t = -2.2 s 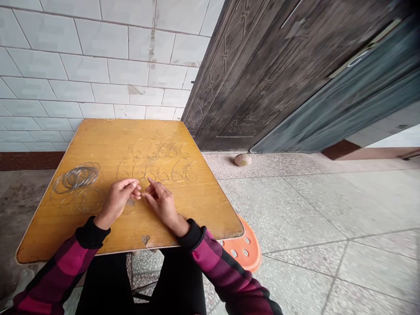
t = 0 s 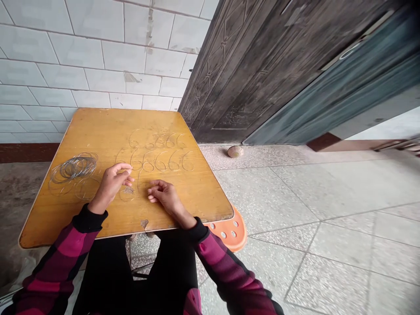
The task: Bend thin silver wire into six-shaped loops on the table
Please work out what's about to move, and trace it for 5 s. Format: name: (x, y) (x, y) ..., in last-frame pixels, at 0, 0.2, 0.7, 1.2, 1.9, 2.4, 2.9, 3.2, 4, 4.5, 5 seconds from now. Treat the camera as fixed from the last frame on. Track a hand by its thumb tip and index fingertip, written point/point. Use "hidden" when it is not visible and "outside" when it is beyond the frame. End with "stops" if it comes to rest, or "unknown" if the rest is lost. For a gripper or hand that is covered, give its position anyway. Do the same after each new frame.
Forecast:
thin silver wire piece: (140, 182) (139, 184) (141, 191) stops
thin silver wire piece: hidden hidden hidden hidden (57, 180) (53, 177) (53, 177) (63, 168) (85, 175) (82, 181) (77, 187)
left hand: (133, 170)/(132, 169) (130, 168)/(129, 166) (87, 167)/(89, 165) (65, 208)/(70, 210) (48, 193)/(54, 193) (47, 185)/(45, 187) (40, 184)/(40, 188) (52, 170)/(58, 169) (79, 173)/(83, 167) (74, 185)/(79, 182) (60, 194)/(69, 187)
right hand: (147, 189)/(150, 184) (145, 194)/(147, 187) (154, 195)/(154, 188) (154, 196)/(153, 191) (151, 199)/(150, 196) (144, 209)/(141, 207) (144, 209)/(140, 207) (142, 207)/(138, 206) (86, 177)/(84, 180) (86, 175)/(89, 176) (90, 179)/(91, 180)

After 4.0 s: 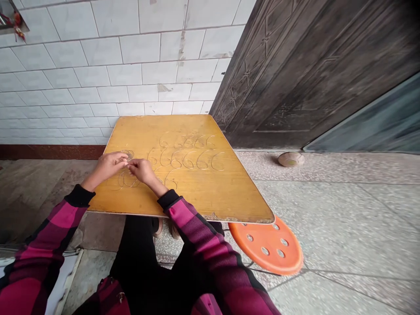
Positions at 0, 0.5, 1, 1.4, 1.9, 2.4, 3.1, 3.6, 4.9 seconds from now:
thin silver wire piece: (128, 164) (125, 169) (122, 173) (125, 168) (160, 164) (181, 160) (180, 167) (189, 164) (179, 167)
left hand: (125, 161)/(127, 158) (120, 172)/(122, 171) (110, 177)/(115, 173) (119, 167)/(119, 164) (150, 161)/(153, 161) (174, 161)/(174, 165) (177, 172)/(174, 177) (180, 175)/(177, 182) (178, 173)/(174, 179)
right hand: (128, 166)/(127, 168) (129, 164)/(130, 166) (132, 166)/(132, 168) (130, 171)/(129, 173) (169, 173)/(161, 168) (188, 164)/(186, 159) (184, 158)/(185, 161) (201, 150)/(203, 154) (181, 162)/(179, 160)

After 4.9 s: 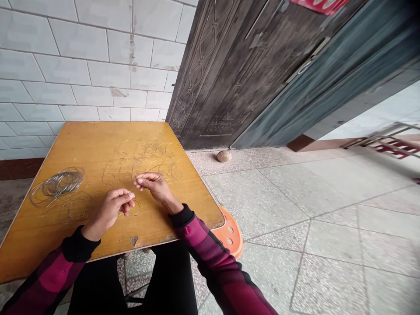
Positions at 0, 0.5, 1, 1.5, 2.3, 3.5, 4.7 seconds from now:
thin silver wire piece: (136, 186) (141, 182) (150, 177) (115, 168) (121, 170) (122, 173) (125, 179)
left hand: (135, 195)/(132, 202) (136, 196)/(133, 203) (136, 195)/(132, 202) (117, 180)/(116, 182) (116, 185)/(117, 179) (117, 178)/(120, 175) (123, 184)/(126, 186)
right hand: (138, 181)/(136, 178) (148, 172)/(147, 169) (170, 159)/(171, 156) (132, 191)/(131, 183) (134, 183)/(134, 186) (131, 179)/(123, 175) (134, 181)/(129, 181)

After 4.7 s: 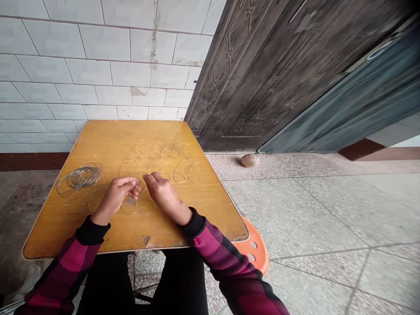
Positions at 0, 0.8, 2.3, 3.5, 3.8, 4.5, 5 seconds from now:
thin silver wire piece: (140, 178) (142, 178) (136, 169) (133, 169) (138, 172) (137, 170) (166, 184)
left hand: (139, 182)/(140, 185) (141, 182)/(142, 186) (136, 179)/(135, 181) (134, 179)/(133, 176) stops
right hand: (149, 180)/(143, 180) (149, 179)/(145, 181) (144, 178)/(142, 178) (146, 178)/(145, 179) (145, 178)/(144, 179) (146, 179)/(145, 180) (173, 191)/(173, 194)

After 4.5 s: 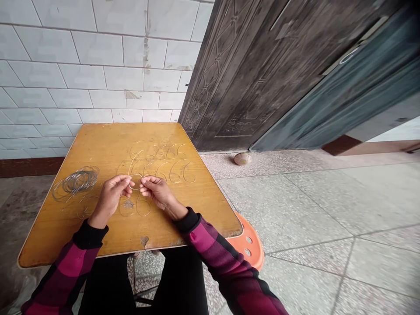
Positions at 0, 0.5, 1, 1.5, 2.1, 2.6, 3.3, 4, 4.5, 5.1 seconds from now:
thin silver wire piece: (133, 172) (162, 185) (159, 201) (158, 201) (158, 206) stops
thin silver wire piece: hidden hidden hidden hidden hidden hidden (69, 193) (157, 181) (151, 176) (144, 158)
left hand: (131, 179)/(132, 179) (132, 182)/(132, 180) (134, 184)/(134, 182) (132, 183)/(132, 182) (83, 183)/(85, 180) unknown
right hand: (142, 180)/(142, 182) (169, 192)/(169, 194) (166, 205)/(167, 204) (164, 206)/(166, 206) (170, 215)/(167, 215) (169, 218)/(167, 215) (167, 217)/(165, 216) (164, 183)/(160, 175) (157, 173)/(153, 174) (169, 167)/(165, 167)

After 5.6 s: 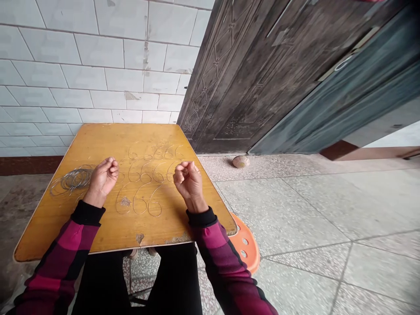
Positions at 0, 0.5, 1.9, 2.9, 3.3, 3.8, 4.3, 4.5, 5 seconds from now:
thin silver wire piece: (148, 160) (152, 182) (159, 178) (163, 184) (159, 165) (137, 172) (144, 173) (140, 173) (132, 171)
left hand: (115, 159)/(111, 161) (150, 186)/(150, 188) (154, 191)/(152, 195) (158, 198)/(153, 202) (146, 181)/(144, 183) (128, 167)/(126, 168) (129, 166)/(127, 167) (136, 171)/(135, 172) (136, 170)/(137, 173)
right hand: (186, 160)/(176, 165) (154, 175)/(151, 174) (169, 164)/(167, 162) (178, 159)/(177, 159) (189, 154)/(190, 155) (144, 184)/(143, 177) (155, 172)/(155, 171) (154, 172)/(154, 170) (152, 172)/(149, 165)

